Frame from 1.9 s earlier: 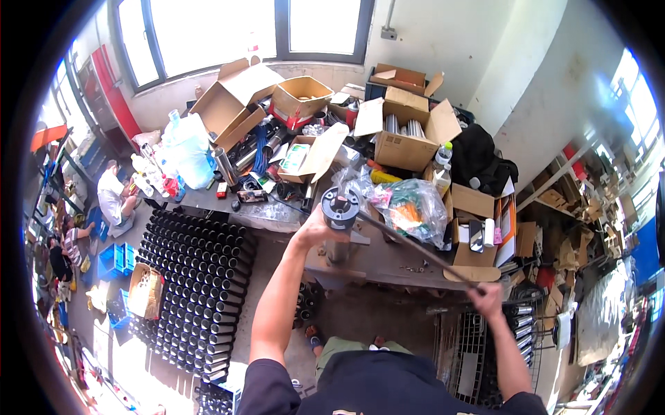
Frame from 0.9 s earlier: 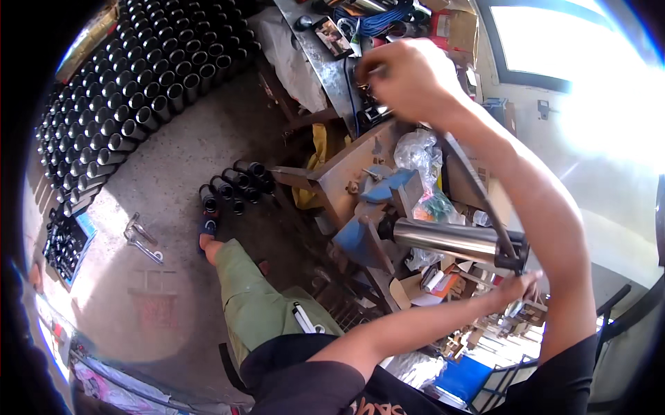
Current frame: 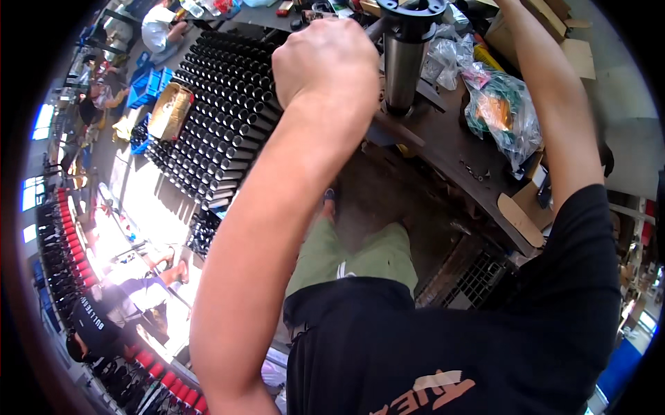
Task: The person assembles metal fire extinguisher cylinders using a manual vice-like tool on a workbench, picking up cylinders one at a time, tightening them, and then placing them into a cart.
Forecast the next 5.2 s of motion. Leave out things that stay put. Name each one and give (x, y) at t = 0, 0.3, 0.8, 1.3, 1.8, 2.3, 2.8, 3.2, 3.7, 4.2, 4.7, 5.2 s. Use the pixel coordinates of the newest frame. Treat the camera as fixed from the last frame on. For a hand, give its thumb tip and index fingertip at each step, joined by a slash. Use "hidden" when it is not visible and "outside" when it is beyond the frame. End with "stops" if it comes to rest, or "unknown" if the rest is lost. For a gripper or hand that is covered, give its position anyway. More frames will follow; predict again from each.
steel cylinder with black ends: (403, 62) (390, 68) (411, 67) (410, 65) (432, 85) (427, 90) (385, 106) (393, 85) (382, 87) (363, 57) (369, 74) (366, 97)
long metal rod: (432, 30) (444, 39) (481, 51) (484, 57) (488, 200) (458, 153) (445, 148) stops
left hand: (330, 52)/(318, 52) (311, 1)/outside outside (411, 36)/(430, 68) (392, 86)/(470, 100) (392, 82)/(452, 118) (353, 65)/(414, 114) (352, 62)/(425, 92) (354, 68)/(405, 96) (327, 33)/(389, 76) (336, 65)/(396, 91) (346, 68)/(392, 105)
right hand: outside (556, 97)/(554, 102) (586, 142)/(578, 159) (568, 173)/(560, 186) (463, 248)/(451, 261) (431, 191)/(427, 203) (425, 186)/(421, 191) (430, 215)/(426, 218) (425, 238)/(422, 242) (409, 242)/(407, 247) (407, 248)/(404, 252) (423, 210)/(433, 211)

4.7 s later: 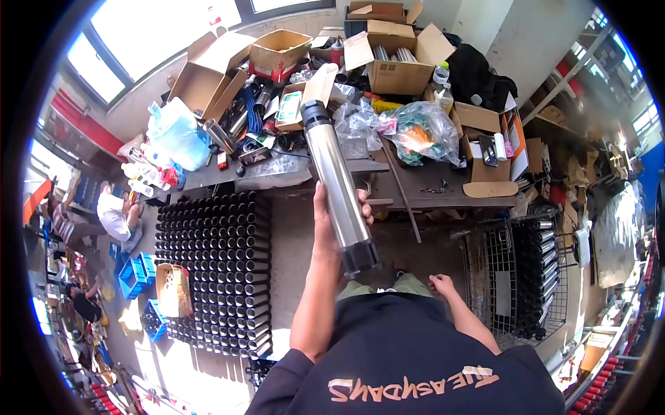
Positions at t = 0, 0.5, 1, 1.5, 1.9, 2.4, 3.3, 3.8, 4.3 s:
steel cylinder with black ends: (337, 183) (343, 197) (355, 198) (365, 208) (346, 154) (338, 157) (342, 151) (395, 145) (400, 128)
long metal rod: (402, 191) (402, 191) (408, 187) (439, 183) (430, 143) (406, 129) (412, 128) (437, 171) (422, 182)
left hand: (315, 189)/(357, 183) (320, 187)/(359, 192) (335, 187)/(370, 188) (351, 203)/(377, 199) (333, 142)/(351, 148) (334, 148)/(355, 157) (335, 150)/(347, 150) (396, 155)/(405, 142) (402, 147)/(413, 128)
right hand: (431, 277)/(431, 282) (421, 244)/(427, 238) (410, 223)/(415, 233) (454, 243)/(459, 254) (476, 187)/(483, 192) (475, 123)/(481, 134) (481, 129)/(482, 137) (455, 215)/(458, 233) (428, 227)/(432, 237)

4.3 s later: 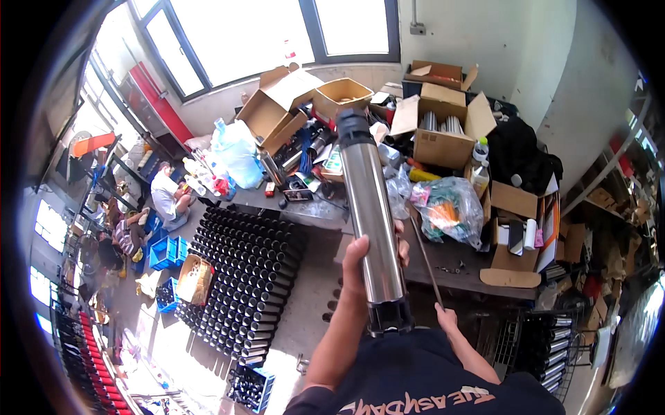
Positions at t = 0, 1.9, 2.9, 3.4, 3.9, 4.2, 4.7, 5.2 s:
steel cylinder with black ends: (371, 218) (346, 274) (352, 221) (357, 221) (365, 221) (373, 229) (353, 259) (350, 256)
long metal rod: (427, 261) (425, 286) (415, 240) (429, 225) (433, 230) (403, 245) (461, 268) (419, 250)
left hand: (359, 238)/(393, 218) (358, 290)/(371, 266) (349, 212)/(366, 219) (355, 207)/(369, 216) (365, 205)/(377, 212) (359, 208)/(372, 213) (351, 253)/(378, 247) (355, 272)/(388, 250)
right hand: (435, 303)/(438, 313) (437, 327)/(439, 339) (474, 292)/(482, 301) (498, 276)/(507, 282) (509, 269)/(520, 274) (458, 261)/(475, 261) (484, 318)/(489, 326) (415, 287)/(416, 293)

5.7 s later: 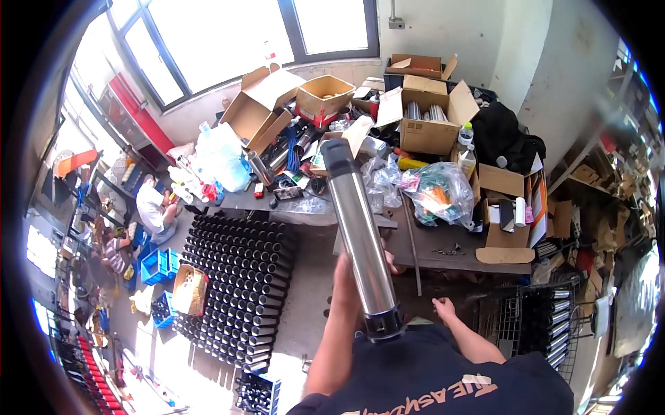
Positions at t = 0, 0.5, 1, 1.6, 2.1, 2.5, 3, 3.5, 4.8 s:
steel cylinder with black ends: (361, 239) (347, 247) (345, 235) (533, 364) (565, 389) (558, 384) hidden hidden hidden
long metal rod: (412, 244) (412, 244) (412, 244) (412, 244) (412, 244) (412, 244) hidden hidden (431, 260)
steel cylinder with black ends: hidden hidden hidden (339, 312) (339, 312) (339, 312) (334, 314) (339, 327) (364, 215)
left hand: (346, 251)/(365, 223) (332, 234)/(365, 238) (334, 243)/(368, 227) (562, 366)/(533, 363) unknown
right hand: (433, 299)/(438, 300) (446, 322)/(449, 325) (404, 304)/(403, 302) (496, 365)/(486, 366) (544, 402)/(543, 407) (483, 339)/(484, 339) (430, 285)/(437, 280) (438, 278)/(440, 282) (455, 320)/(461, 330)

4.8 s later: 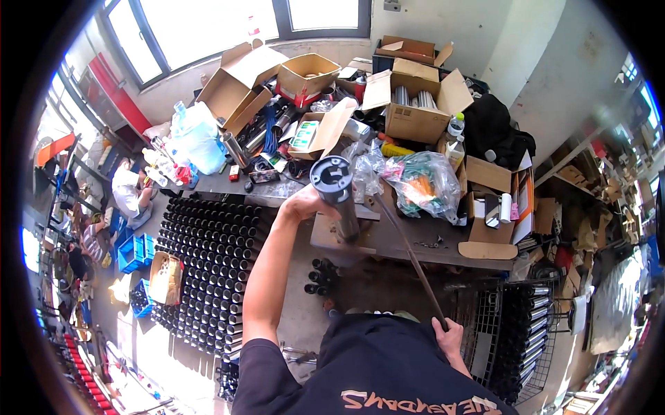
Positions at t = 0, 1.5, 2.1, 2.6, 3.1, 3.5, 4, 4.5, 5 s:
long metal rod: (412, 259) (326, 172) (315, 245) (406, 165) (335, 192) (399, 175) (298, 246) (300, 163) (335, 169)
steel cylinder with black ends: (342, 207) (385, 201) (363, 200) (375, 206) (366, 212) (364, 204) (351, 178) (356, 197) (355, 205)
left hand: (333, 219)/(350, 188) (382, 200)/(368, 186) (381, 185)/(359, 179) (384, 205)/(361, 190) (380, 206)/(361, 194) (374, 198)/(354, 186) (352, 182)/(325, 176) (395, 153)/(409, 156) (320, 233)/(319, 227)
right hand: (436, 319)/(442, 329) (247, 172)/(234, 165) (381, 334)/(366, 327) (465, 121)/(460, 118) (241, 186)/(209, 181) (464, 210)/(461, 196) (378, 314)/(366, 317) (244, 193)/(241, 192) (332, 99)/(341, 101)

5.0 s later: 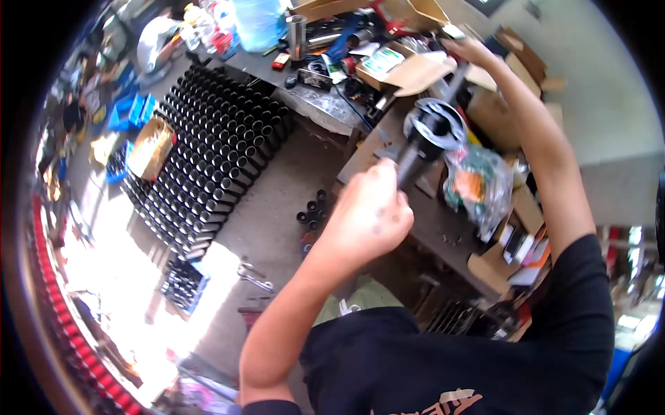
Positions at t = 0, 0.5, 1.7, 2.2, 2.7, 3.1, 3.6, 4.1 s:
long metal rod: (431, 122) (450, 152) hidden hidden hidden (343, 170) (466, 116) (432, 109)
steel cylinder with black ends: (412, 166) (426, 177) (426, 174) (424, 184) (422, 208) (418, 158) (423, 164) (399, 159)
left hand: (406, 197)/(403, 186) (333, 85)/(337, 73) (482, 85)/(476, 81) (510, 134)/(516, 121) (482, 221)/(485, 209) (287, 220)/(290, 215) (394, 166)/(383, 167) (360, 120)/(346, 118)
right hand: (456, 51)/(461, 59) (525, 187)/(522, 203) (300, 230)/(280, 251) (284, 190)/(276, 203) (286, 195)/(312, 191) (414, 195)/(433, 195) (497, 96)/(505, 98) (481, 108)/(484, 106)

